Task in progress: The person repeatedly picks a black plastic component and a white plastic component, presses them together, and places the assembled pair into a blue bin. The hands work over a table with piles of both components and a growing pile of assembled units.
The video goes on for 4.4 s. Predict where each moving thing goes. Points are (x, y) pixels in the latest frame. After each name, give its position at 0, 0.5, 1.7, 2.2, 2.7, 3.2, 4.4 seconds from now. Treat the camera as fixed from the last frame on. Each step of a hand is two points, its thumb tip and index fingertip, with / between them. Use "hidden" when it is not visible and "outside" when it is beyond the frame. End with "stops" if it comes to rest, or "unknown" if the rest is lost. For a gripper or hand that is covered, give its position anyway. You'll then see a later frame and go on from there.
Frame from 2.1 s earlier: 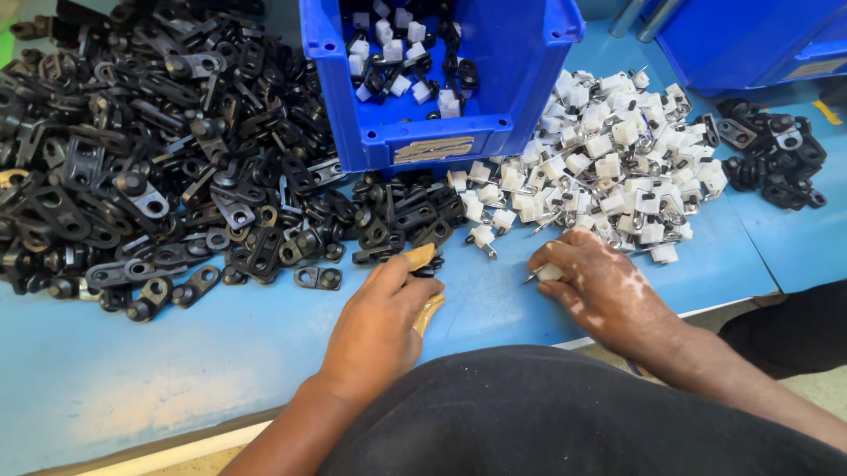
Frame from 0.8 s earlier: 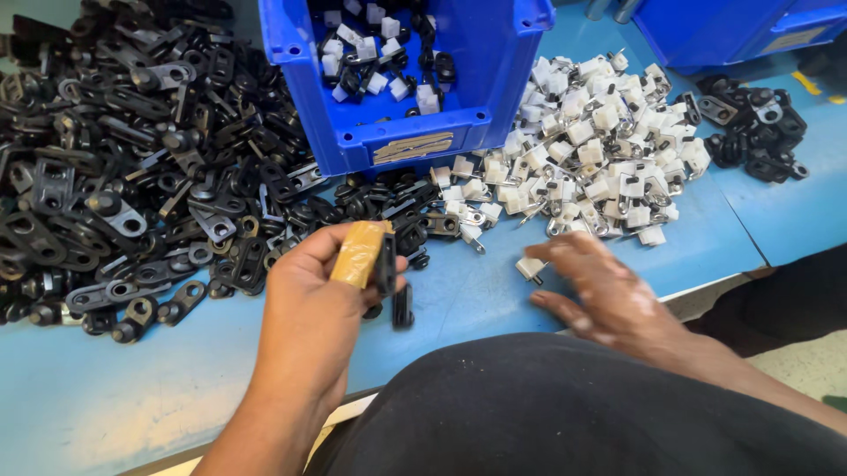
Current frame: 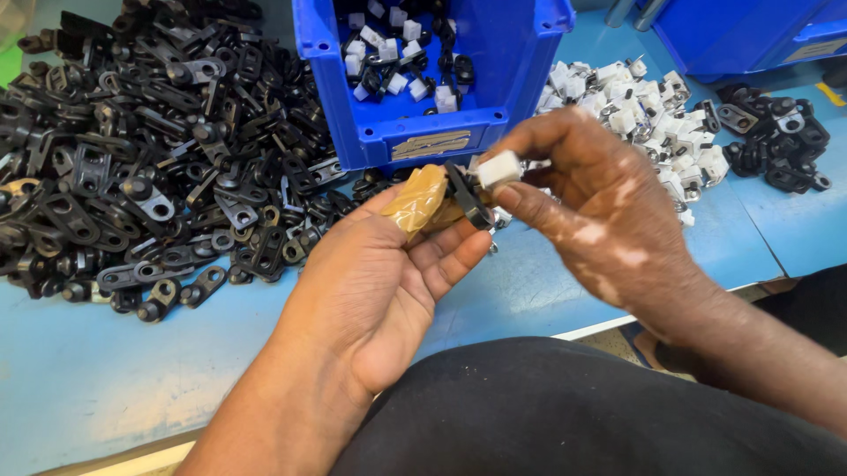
black plastic link: (467, 196) (455, 158) (471, 163) hidden hidden hidden hidden
white plastic block with metal tab: (499, 169) (501, 166) (506, 117) (574, 112) (542, 133) (530, 141) hidden
left hand: (424, 192)/(449, 185) (428, 188)/(466, 180) (451, 146)/(440, 114) (454, 123)/(447, 71) (456, 124)/(446, 75) (524, 49)/outside (396, 253)/(408, 215)
right hand: (493, 197)/(492, 151) (501, 191)/(500, 143) (486, 157)/(535, 100) (497, 123)/(518, 86) (501, 144)/(528, 103) (482, 188)/(554, 90) (478, 240)/(479, 200)

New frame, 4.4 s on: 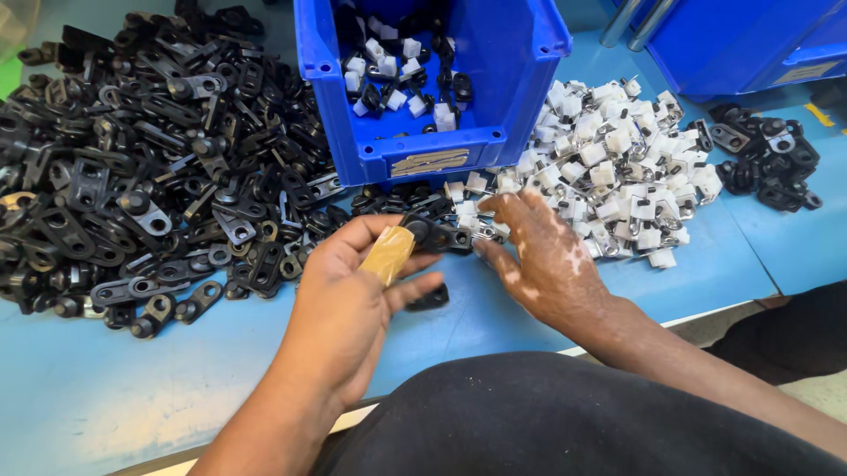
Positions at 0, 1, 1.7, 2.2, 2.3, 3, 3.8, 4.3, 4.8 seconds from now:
black plastic link: (427, 235) (448, 218) (453, 191) (495, 214) (495, 185) (500, 179) (506, 173) (520, 156) hidden
white plastic block with metal tab: hidden (480, 204) (483, 165) (535, 154) (554, 140) (542, 125) (514, 216) (538, 199) hidden
left hand: (400, 260)/(413, 223) (425, 226)/(456, 212) (421, 185)/(427, 152) (491, 164)/(485, 129) (454, 155)/(453, 142) (462, 151)/(432, 95) (510, 161)/(491, 76) (455, 238)/(452, 170) (416, 305)/(420, 281)
right hand: (480, 249)/(482, 209) (492, 222)/(485, 185) (479, 201)/(506, 133) (508, 180)/(556, 115) (519, 167)/(573, 108) (515, 154)/(522, 109) (463, 293)/(537, 177) (492, 273)/(538, 163) (508, 211)/(511, 177)

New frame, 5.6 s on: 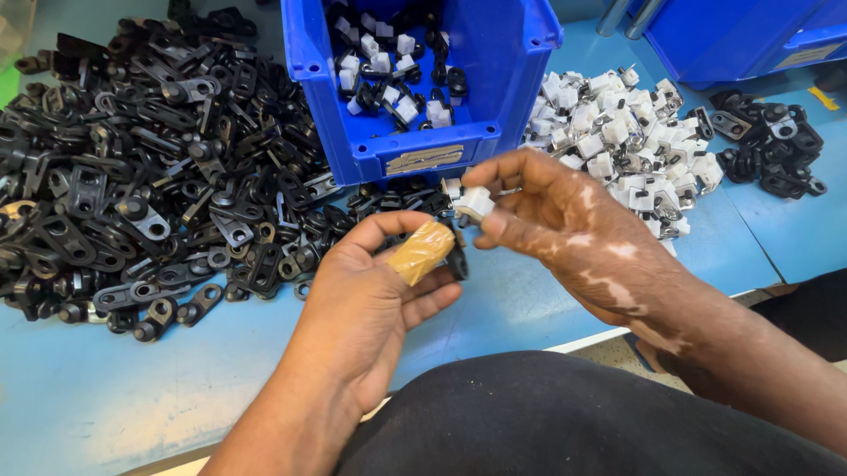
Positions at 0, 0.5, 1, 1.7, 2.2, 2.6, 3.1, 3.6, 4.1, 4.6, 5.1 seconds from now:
black plastic link: (455, 254) (434, 205) (437, 204) (449, 191) (505, 154) (461, 157) (414, 159) (434, 172) (454, 186) hidden hidden
white plastic block with metal tab: (472, 205) (464, 201) (454, 174) (521, 152) (516, 174) (547, 133) (464, 176) (455, 212) (476, 210) (422, 86) hidden
black plastic link: hidden hidden (417, 314) (417, 314) (417, 314) (417, 314) (417, 314) (417, 314) (417, 314) (438, 295) (427, 275)
left hand: (438, 240)/(435, 226) (408, 203)/(432, 210) (406, 197)/(400, 173) (425, 135)/(435, 132) (475, 169)/(454, 95) (439, 198)/(419, 147) (386, 146)/(372, 113) (469, 88)/(441, 48) (411, 232)/(420, 115) (452, 315)/(434, 292) (406, 285)/(423, 238)
right hand: (496, 234)/(484, 202) (462, 208)/(452, 161) (445, 202)/(465, 133) (486, 197)/(506, 116) (483, 223)/(529, 136) (450, 124)/(491, 89) (470, 227)/(494, 161) (408, 265)/(479, 150) (434, 279)/(502, 177) (482, 177)/(463, 114) (491, 263)/(481, 231)

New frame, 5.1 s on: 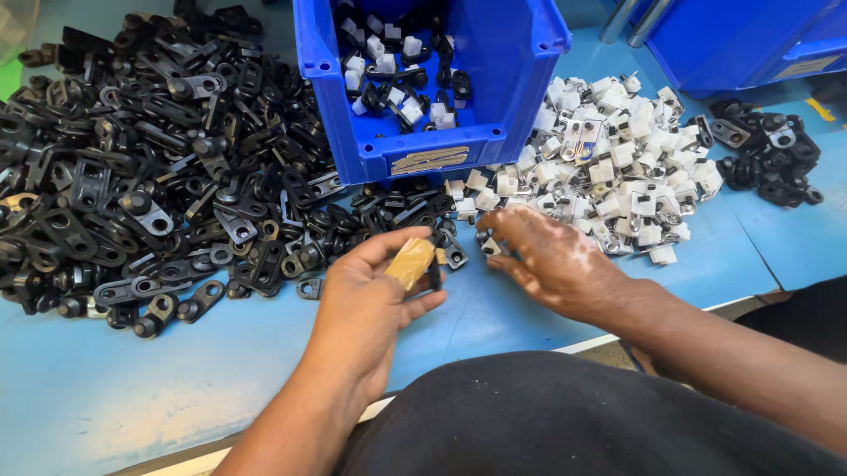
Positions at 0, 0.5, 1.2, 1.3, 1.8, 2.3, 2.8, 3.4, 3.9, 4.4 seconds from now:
black plastic link: (434, 271) (482, 211) (505, 142) (487, 121) (502, 160) hidden hidden (524, 172) hidden hidden
white plastic block with metal tab: (491, 245) (529, 168) (531, 126) (528, 118) (540, 127) (576, 110) (563, 129) (538, 204) (551, 206) hidden
left hand: (412, 280)/(431, 234) (450, 192)/(476, 196) (500, 176)/(493, 117) (480, 189)/(468, 114) (467, 178)/(458, 138) (502, 140)/(491, 74) (470, 172)/(454, 101) (466, 207)/(460, 139) (477, 246)/(466, 186) (474, 245)/(447, 225)
right hand: (497, 260)/(487, 228) (528, 187)/(525, 147) (537, 150)/(529, 111) (534, 156)/(537, 100) (533, 163)/(572, 96) (549, 140)/(576, 93) (538, 145)/(538, 94) (494, 269)/(575, 167) (502, 289)/(523, 205) (494, 207)/(485, 170)

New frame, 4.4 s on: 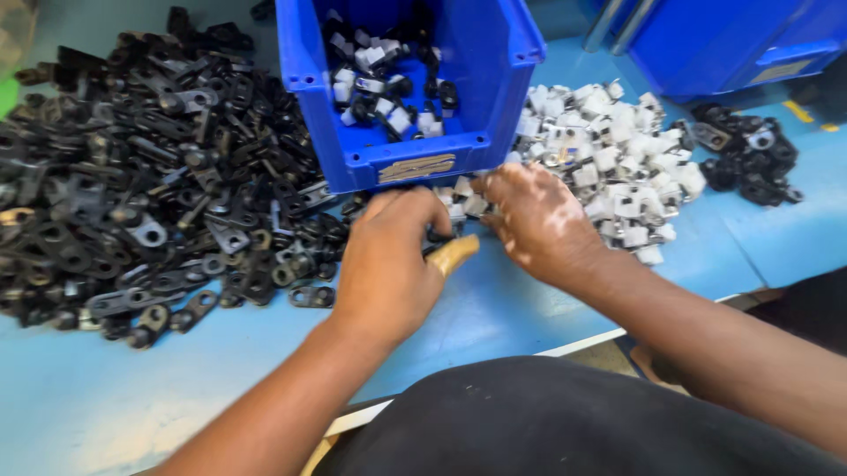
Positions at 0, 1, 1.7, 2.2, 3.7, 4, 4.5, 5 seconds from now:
black plastic link: hidden (500, 193) (450, 126) (466, 185) (493, 136) (482, 230) hidden hidden
white plastic block with metal tab: hidden (491, 154) (486, 128) (492, 115) (505, 164) (501, 230) hidden hidden
black plastic link: hidden hidden (419, 321) (419, 321) (419, 321) (424, 288) (428, 258) (436, 163)
white plastic block with metal tab: hidden hidden hidden hidden hidden hidden (499, 203) (488, 160)
left hand: (464, 252)/(438, 233) (446, 210)/(471, 136) (438, 166)/(420, 82) (440, 186)/(414, 139) (476, 162)/(457, 77) (440, 304)/(431, 260) (409, 238)/(421, 239) (408, 174)/(455, 193)
right hand: (483, 214)/(474, 179) (485, 170)/(479, 144) (505, 182)/(514, 120) (469, 158)/(510, 111) (470, 224)/(527, 146) (519, 252)/(505, 222) (487, 220)/(486, 192) (494, 189)/(499, 140)

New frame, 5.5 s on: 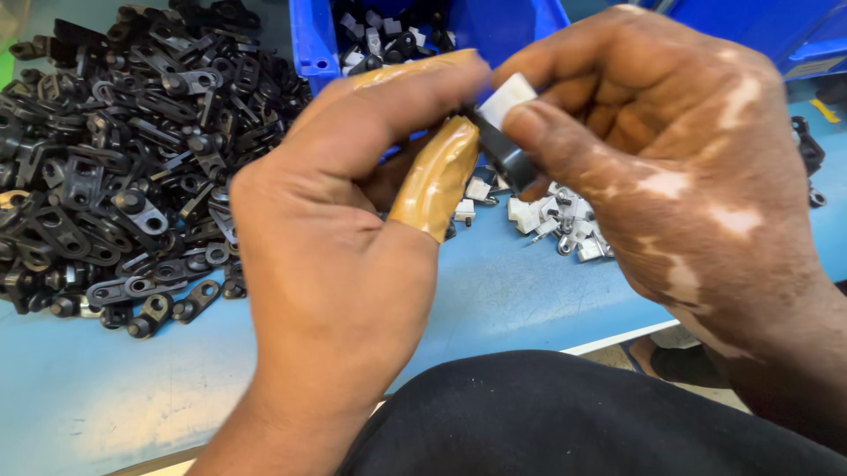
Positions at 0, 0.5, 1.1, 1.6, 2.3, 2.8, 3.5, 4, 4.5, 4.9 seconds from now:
black plastic link: (503, 152) (459, 62) (478, 81) hidden (602, 63) (500, 202) hidden hidden hidden hidden
white plastic block with metal tab: (508, 102) (509, 71) (548, 61) (603, 74) (564, 129) (521, 215) hidden hidden hidden hidden
white plastic block with metal tab: hidden hidden hidden hidden hidden hidden (496, 225) (509, 1) hidden hidden
black plastic link: hidden hidden hidden hidden hidden hidden hidden (402, 240) (383, 289) (370, 287)
bunch of white plastic blocks: hidden hidden hidden hidden hidden hidden (579, 169) (579, 169) (549, 206) (475, 233)
left hand: (471, 139)/(467, 21) (454, 154)/(423, 71) (493, 101)/(482, 6) (509, 40)/outside (526, 96)/outside (485, 180)/(479, 162) (443, 239)/(445, 226) (385, 269)/(394, 222) (357, 291)/(359, 251) (360, 288)/(356, 247)
right hand: (499, 109)/(498, 75) (515, 121)/(536, 67) (513, 119)/(560, 68) (542, 104)/(551, 96) (509, 169)/(583, 77) (489, 256)/(488, 208) (513, 241)/(504, 218) (586, 68)/outside (539, 206)/(560, 174) (483, 275)/(492, 202)

